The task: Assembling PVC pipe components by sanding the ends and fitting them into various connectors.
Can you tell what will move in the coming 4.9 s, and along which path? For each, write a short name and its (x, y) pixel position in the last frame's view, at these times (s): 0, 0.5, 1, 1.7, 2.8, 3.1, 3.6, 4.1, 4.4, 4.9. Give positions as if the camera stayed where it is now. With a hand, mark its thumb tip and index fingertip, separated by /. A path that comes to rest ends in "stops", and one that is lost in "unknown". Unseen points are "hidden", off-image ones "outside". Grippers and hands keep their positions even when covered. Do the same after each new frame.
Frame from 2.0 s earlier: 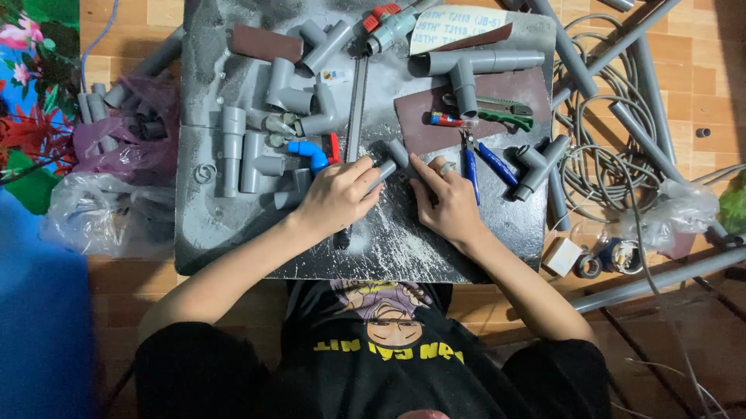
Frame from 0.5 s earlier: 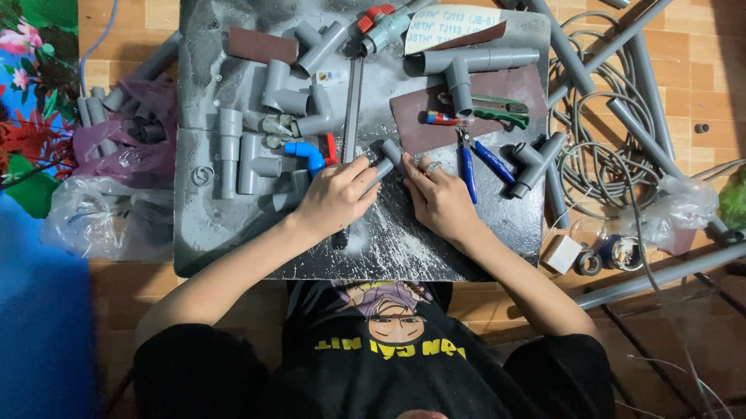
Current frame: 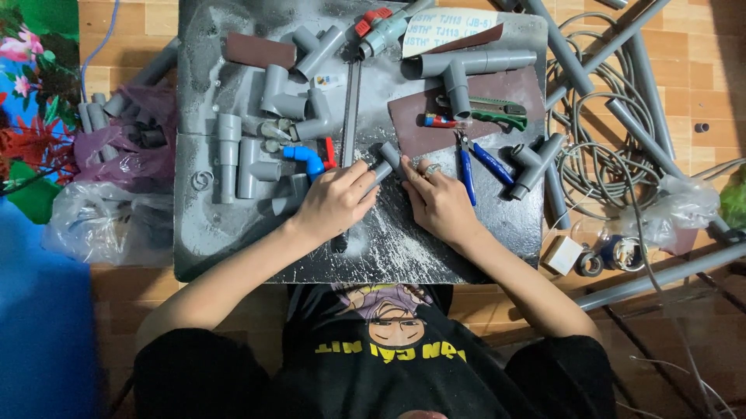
short gray PVC pipe with notched end: (373, 178) (374, 181) (371, 162) (372, 172) (369, 174) (371, 174) (371, 173) (372, 174) (367, 174) (351, 111)
short gray PVC pipe: (400, 165) (414, 163) (438, 145) (415, 162) (399, 164) (400, 164) (398, 162) (398, 163) (405, 159) (456, 86)
left hand: (379, 183)/(372, 175) (379, 183)/(374, 176) (375, 165)/(375, 147) (380, 174)/(375, 162) (376, 175)/(373, 165) (376, 177)/(374, 164) (376, 173)/(374, 165) (378, 174)/(374, 166) (376, 173)/(371, 163) (353, 114)/(353, 107)
right hand: (409, 181)/(402, 157) (420, 176)/(417, 153) (443, 164)/(452, 138) (418, 176)/(418, 145) (411, 182)/(400, 152) (410, 182)/(401, 155) (411, 181)/(401, 153) (411, 182)/(403, 155) (416, 176)/(413, 145) (462, 110)/(458, 96)

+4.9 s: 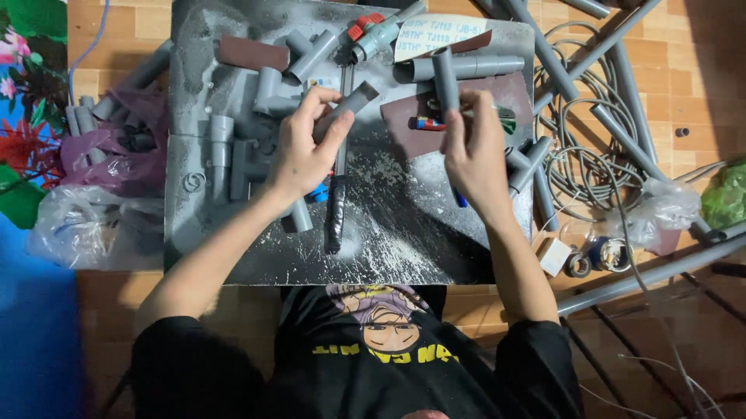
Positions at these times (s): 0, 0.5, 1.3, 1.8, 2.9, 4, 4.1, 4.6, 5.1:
short gray PVC pipe with notched end: (344, 111) (348, 129) (376, 139) stops
short gray PVC pipe: (446, 86) (422, 135) (448, 117) (429, 125) (432, 120) (429, 122) (430, 120) (433, 118) (422, 120)
left hand: (346, 113)/(346, 106) (350, 131)/(358, 120) (382, 140)/(374, 131) (376, 141)/(375, 135) (379, 140)/(373, 137) (381, 141)/(377, 133) (381, 141)/(377, 134) stops
right hand: (453, 110)/(449, 97) (422, 142)/(428, 123) (436, 111)/(434, 110) (412, 128)/(420, 121) (419, 119)/(430, 106) (413, 126)/(425, 111) (415, 126)/(427, 111) (419, 117)/(433, 106) (406, 125)/(417, 110)

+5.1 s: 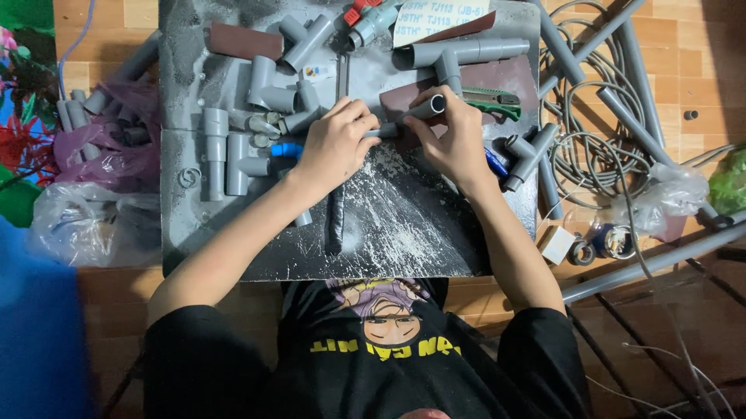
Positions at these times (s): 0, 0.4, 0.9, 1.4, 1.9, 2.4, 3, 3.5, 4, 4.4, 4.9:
short gray PVC pipe with notched end: (373, 133) (374, 131) (373, 132) (378, 133) (378, 131) (376, 131) (363, 113) (365, 102) (369, 107) stops
short gray PVC pipe: (422, 112) (416, 109) (433, 118) (424, 129) (421, 128) (431, 123) (471, 111) (446, 118) (431, 110) (442, 105) (460, 118)
left hand: (378, 136)/(372, 131) (374, 132)/(374, 128) (377, 134)/(371, 129) (378, 135)/(373, 134) (380, 136)/(372, 133) (376, 136)/(373, 131) (371, 112)/(369, 99) (374, 105)/(369, 92) (378, 110)/(371, 95) (380, 113)/(373, 101) (372, 111)/(370, 103)
right hand: (406, 118)/(417, 101) (400, 116)/(410, 101) (415, 118)/(426, 108) (411, 133)/(417, 123) (409, 135)/(414, 123) (415, 124)/(422, 116) (461, 95)/(459, 97) (432, 115)/(429, 114) (421, 117)/(417, 113) (431, 110)/(433, 106) (449, 118)/(449, 113)

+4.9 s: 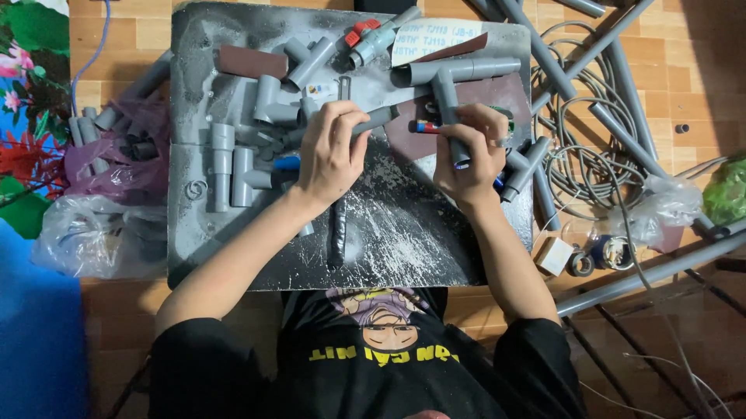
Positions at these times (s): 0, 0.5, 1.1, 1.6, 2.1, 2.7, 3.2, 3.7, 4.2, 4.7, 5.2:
short gray PVC pipe with notched end: (368, 121) (368, 126) (379, 134) (377, 139) stops
short gray PVC pipe: (453, 128) (438, 124) (442, 118) (445, 119) (445, 114) (419, 127) (409, 135) stops
left hand: (371, 123)/(369, 116) (365, 121)/(373, 113) (375, 136)/(385, 127) (374, 143)/(384, 139) (375, 143)/(384, 136) (374, 144)/(380, 134) stops
right hand: (443, 128)/(443, 124) (435, 119)/(442, 116) (434, 115)/(444, 110) (440, 119)/(447, 129) (441, 120)/(444, 119) (418, 140)/(426, 117) (409, 147)/(411, 128) stops

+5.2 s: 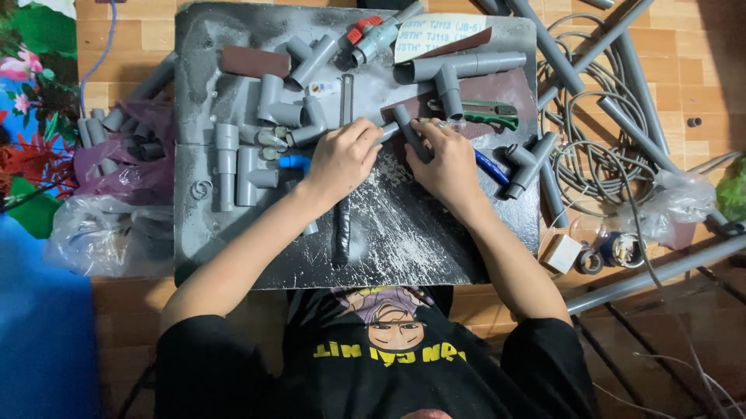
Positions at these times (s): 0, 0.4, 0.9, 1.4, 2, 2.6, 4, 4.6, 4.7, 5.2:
short gray PVC pipe with notched end: (378, 136) (366, 118) (369, 112) (379, 129) (380, 138) stops
short gray PVC pipe: (411, 134) (436, 107) (437, 113) (458, 112) (425, 125) (428, 123) (425, 123) (422, 121) (421, 120) (429, 126)
left hand: (379, 140)/(380, 133) (372, 120)/(371, 110) (375, 120)/(372, 95) (388, 134)/(379, 121) (377, 143)/(375, 138) stops
right hand: (412, 147)/(416, 126) (429, 118)/(444, 86) (428, 123)/(450, 96) (460, 100)/(461, 93) (417, 126)/(426, 108) (424, 120)/(431, 106) (418, 123)/(423, 109) (411, 123)/(417, 109) (410, 123)/(417, 109) (418, 128)/(423, 117)

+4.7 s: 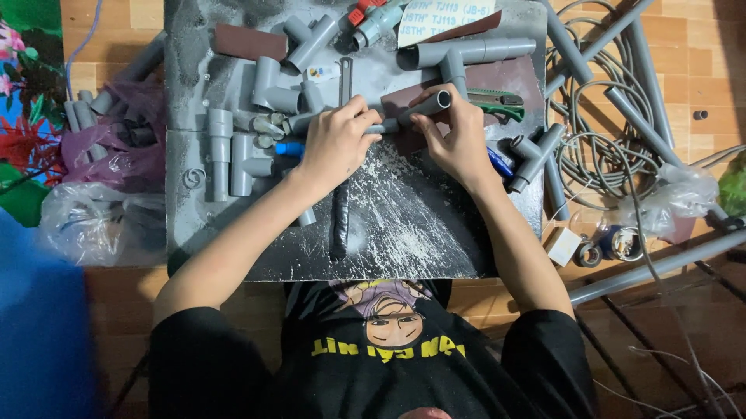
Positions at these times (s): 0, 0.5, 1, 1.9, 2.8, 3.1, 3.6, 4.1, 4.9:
short gray PVC pipe with notched end: (375, 128) (378, 129) (379, 128) (380, 129) (372, 108) (366, 101) (372, 107) (383, 123) (384, 125)
short gray PVC pipe: (425, 109) (434, 115) (428, 121) (423, 123) (451, 108) (449, 99) (442, 112) (450, 112) (425, 124)
left hand: (377, 133)/(374, 124) (375, 134)/(376, 128) (372, 135)/(375, 129) (372, 139)/(376, 130) (380, 111)/(376, 96) (368, 105)/(369, 82) (368, 109)/(379, 92) (381, 128)/(377, 118) (379, 125)/(375, 125)
right hand: (414, 112)/(421, 97) (422, 117)/(428, 106) (412, 125)/(419, 114) (410, 129)/(415, 115) (441, 103)/(447, 100) (441, 103)/(429, 103) (435, 109)/(447, 85) (443, 103)/(463, 77) (413, 127)/(415, 119)

